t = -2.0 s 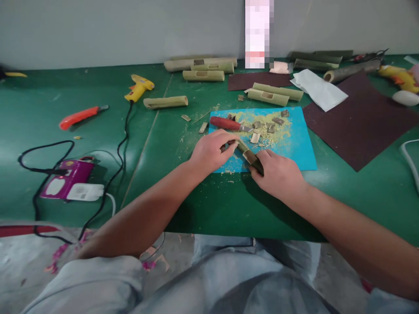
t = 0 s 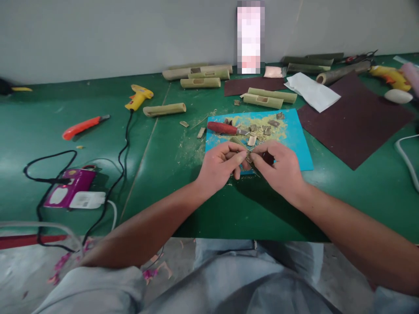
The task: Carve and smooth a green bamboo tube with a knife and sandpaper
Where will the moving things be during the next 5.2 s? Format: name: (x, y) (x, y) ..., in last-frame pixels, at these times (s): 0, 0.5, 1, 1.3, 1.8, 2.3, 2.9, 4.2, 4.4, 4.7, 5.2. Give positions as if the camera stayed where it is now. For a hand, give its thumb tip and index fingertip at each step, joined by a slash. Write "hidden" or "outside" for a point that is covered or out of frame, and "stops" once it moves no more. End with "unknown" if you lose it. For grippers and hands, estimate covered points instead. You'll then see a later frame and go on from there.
small folded piece of dark sandpaper: (249, 157) (249, 154) (246, 156) (247, 158) (248, 160) (247, 156) (234, 145) (227, 145) (223, 143) (233, 152) (229, 150)
left hand: (246, 153)/(245, 155) (247, 157)/(245, 157) (247, 160)/(240, 152) (244, 160)/(240, 159) (242, 163)/(243, 164) (242, 162)/(245, 158) (232, 143)/(236, 142) (234, 146)/(238, 139) (233, 142)/(237, 138) (239, 148)/(244, 144) (239, 150)/(244, 145)
right hand: (253, 155)/(253, 158) (255, 152)/(252, 155) (250, 158)/(244, 159) (251, 160)/(245, 154) (255, 159)/(255, 161) (254, 159)/(250, 156) (252, 161)/(254, 150) (252, 166)/(253, 159) stops

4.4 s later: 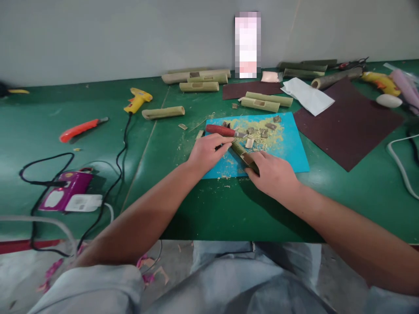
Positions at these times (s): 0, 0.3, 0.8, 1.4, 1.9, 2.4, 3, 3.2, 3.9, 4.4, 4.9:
small folded piece of dark sandpaper: (221, 146) (230, 154) (227, 152) (225, 147) (228, 157) (226, 153) (231, 160) (227, 152) (224, 151) hidden hidden
left hand: (231, 144)/(235, 140) (237, 151)/(242, 147) (237, 152)/(242, 148) (236, 147)/(240, 144) (236, 149)/(240, 147) stops

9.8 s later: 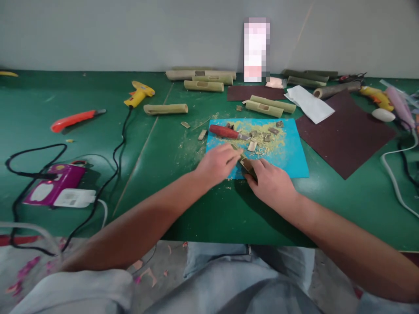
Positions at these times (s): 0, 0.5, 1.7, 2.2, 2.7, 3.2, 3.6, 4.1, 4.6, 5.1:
small folded piece of dark sandpaper: hidden hidden (225, 150) (225, 154) (232, 164) (231, 164) (225, 151) (225, 150) (224, 151) hidden

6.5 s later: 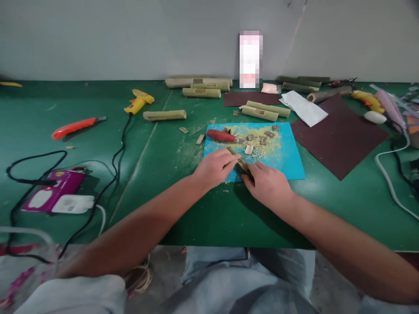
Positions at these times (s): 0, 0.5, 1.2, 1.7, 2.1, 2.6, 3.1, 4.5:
left hand: (237, 162)/(242, 159) (229, 153)/(233, 149) (225, 147)/(229, 146) (227, 152)/(233, 149) (228, 152)/(232, 149) (228, 153)/(235, 151) (230, 153)/(236, 150) (232, 156)/(237, 153)

